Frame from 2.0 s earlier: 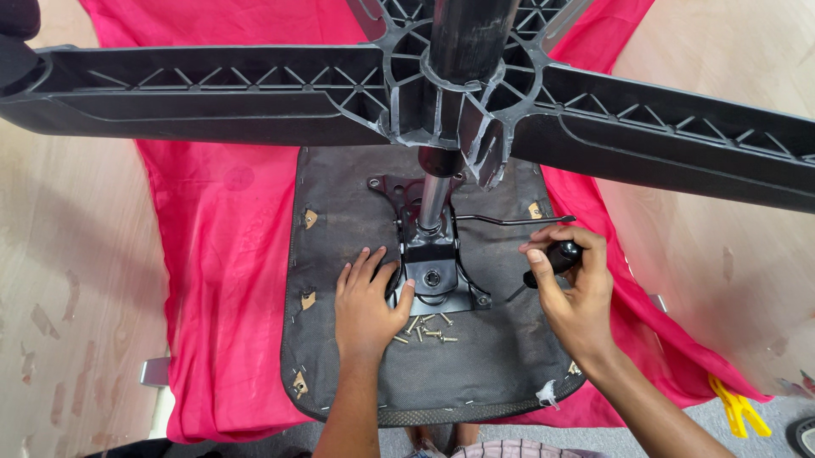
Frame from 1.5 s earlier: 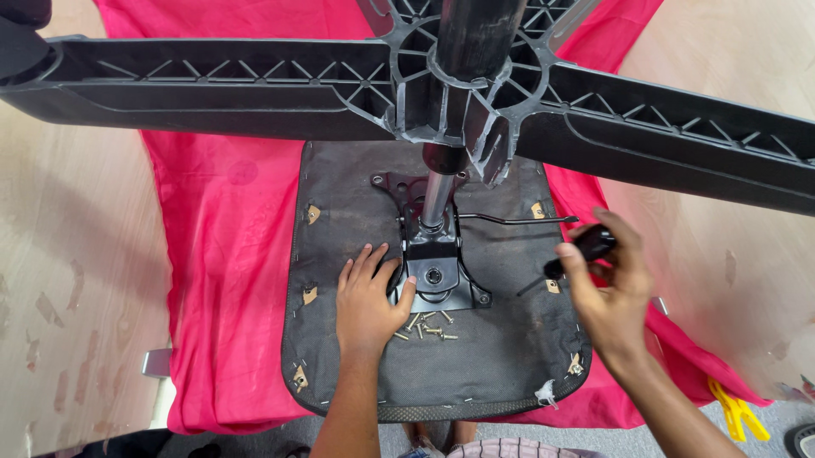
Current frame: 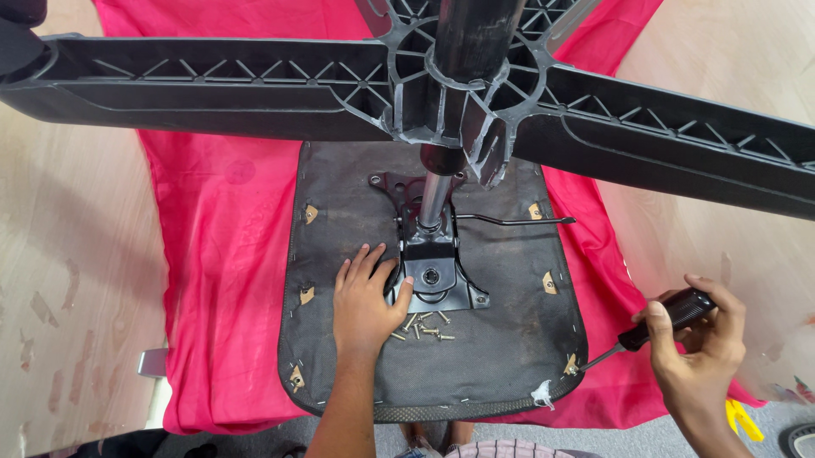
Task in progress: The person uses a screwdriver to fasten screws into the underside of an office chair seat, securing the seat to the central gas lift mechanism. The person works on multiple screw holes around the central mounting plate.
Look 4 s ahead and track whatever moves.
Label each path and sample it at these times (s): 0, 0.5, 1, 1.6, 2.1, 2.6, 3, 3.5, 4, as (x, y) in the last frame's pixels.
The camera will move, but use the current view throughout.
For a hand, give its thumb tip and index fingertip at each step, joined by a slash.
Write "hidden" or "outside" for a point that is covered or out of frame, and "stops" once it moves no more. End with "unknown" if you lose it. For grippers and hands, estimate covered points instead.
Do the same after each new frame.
black-handled screwdriver: (643, 332) (647, 333) (646, 337) (635, 355) (637, 370) (628, 351) (621, 344) stops
right hand: (655, 306)/(694, 277) (663, 311)/(705, 288) (661, 315)/(704, 288) (645, 341)/(680, 320) (680, 363)/(683, 345) (680, 331)/(675, 315) (659, 320)/(647, 302) (651, 331)/(655, 312) (645, 334)/(658, 313)

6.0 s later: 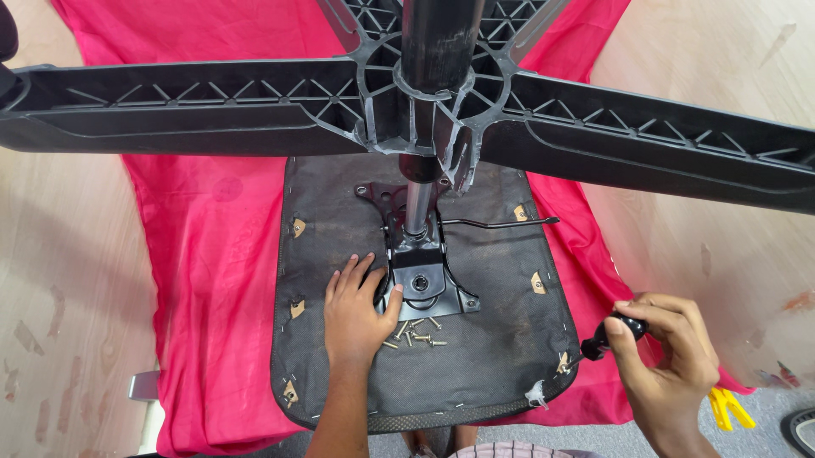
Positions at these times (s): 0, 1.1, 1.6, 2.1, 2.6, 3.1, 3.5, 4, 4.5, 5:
right hand: (622, 317)/(627, 301) (629, 325)/(641, 304) (637, 326)/(642, 305) (625, 321)/(633, 300) (636, 318)/(642, 296) (648, 318)/(643, 299) (646, 320)/(648, 299) (649, 327)/(642, 308) (640, 327)/(645, 308) (641, 325)/(650, 301)

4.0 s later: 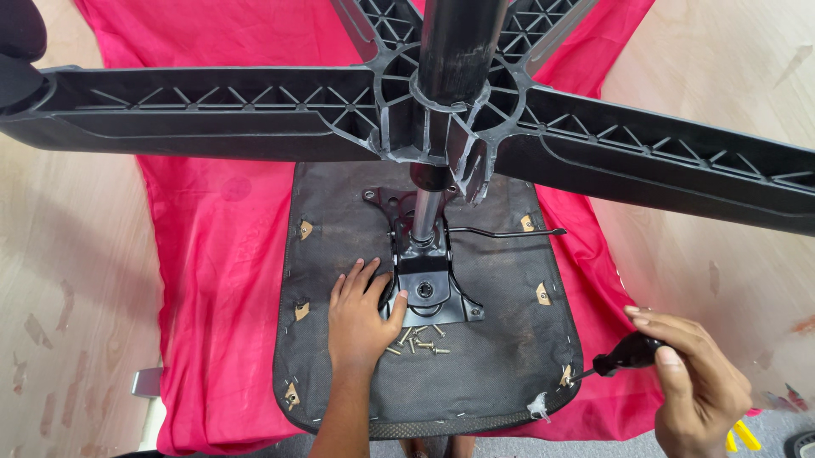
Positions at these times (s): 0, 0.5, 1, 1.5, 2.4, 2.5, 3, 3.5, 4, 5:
right hand: (654, 340)/(648, 320) (644, 339)/(650, 321) (646, 337)/(655, 313) (658, 336)/(656, 310) (654, 339)/(656, 317) (646, 336)/(655, 316) (647, 337)/(662, 310) (654, 336)/(664, 309) (658, 336)/(662, 312) (643, 341)/(661, 318)

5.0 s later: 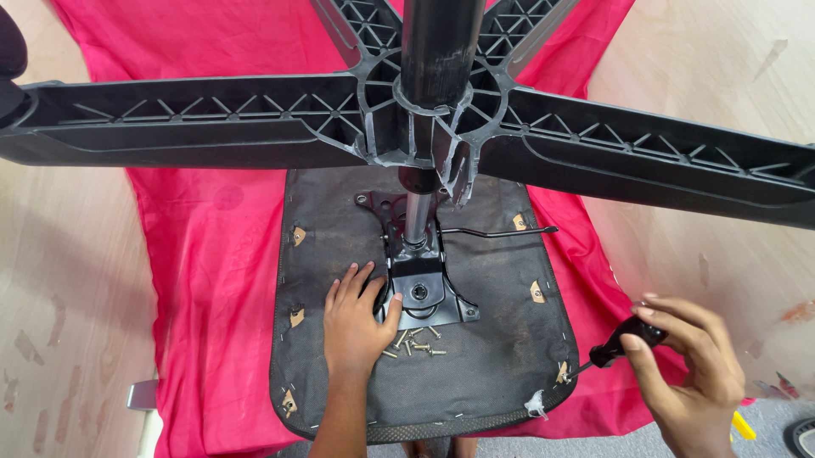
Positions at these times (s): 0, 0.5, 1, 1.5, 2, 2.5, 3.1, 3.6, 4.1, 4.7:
right hand: (634, 334)/(650, 310) (636, 339)/(653, 315) (643, 341)/(662, 314) (647, 342)/(662, 310) (646, 347)/(660, 317) (649, 358)/(664, 329) (645, 350)/(669, 326) (653, 348)/(671, 317) stops

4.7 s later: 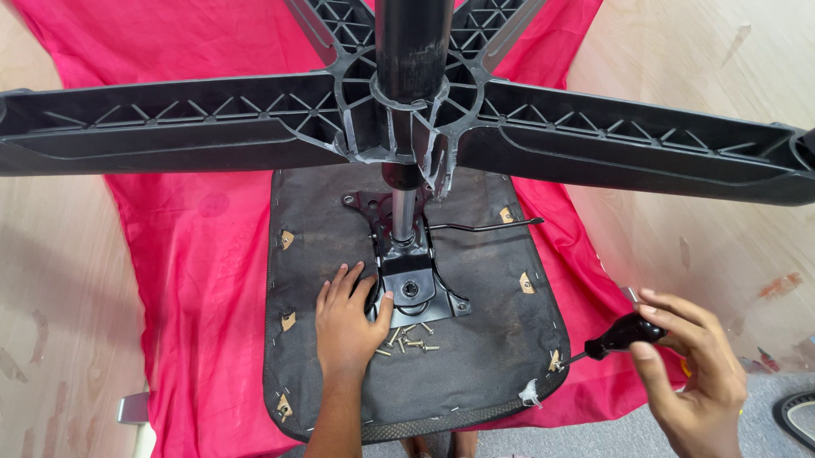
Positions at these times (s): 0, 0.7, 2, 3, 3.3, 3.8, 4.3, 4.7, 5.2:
right hand: (639, 337)/(653, 306) (643, 340)/(659, 305) (641, 341)/(654, 308) (636, 333)/(659, 306) (638, 339)/(658, 309) (637, 338)/(654, 313) (642, 338)/(664, 304) (646, 336)/(668, 304) (650, 336)/(669, 299)

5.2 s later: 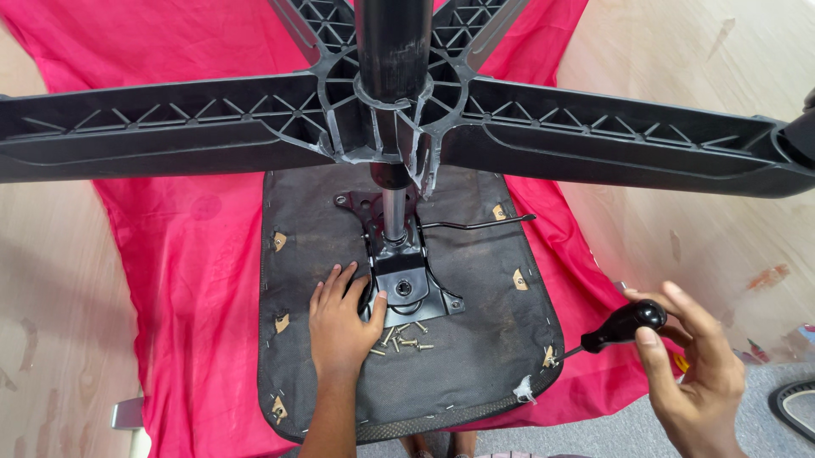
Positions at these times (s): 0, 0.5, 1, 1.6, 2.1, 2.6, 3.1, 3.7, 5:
black-handled screwdriver: (605, 335) (606, 337) (606, 335) (604, 336) (609, 336) (607, 333) (604, 333) (612, 330) (626, 335)
left hand: (380, 294)/(365, 278) (381, 294)/(365, 279) (381, 294)/(365, 279) (380, 295)/(365, 280) (380, 294)/(364, 280) (362, 281)/(349, 271) (547, 362)/(545, 321) (563, 374)/(554, 356) (563, 375)/(560, 359)
right hand: (641, 329)/(659, 292) (640, 334)/(652, 302) (632, 331)/(652, 297) (636, 329)/(654, 294) (650, 332)/(656, 297) (648, 320)/(642, 298) (646, 316)/(637, 295) (655, 310)/(648, 296) (677, 314)/(674, 296)

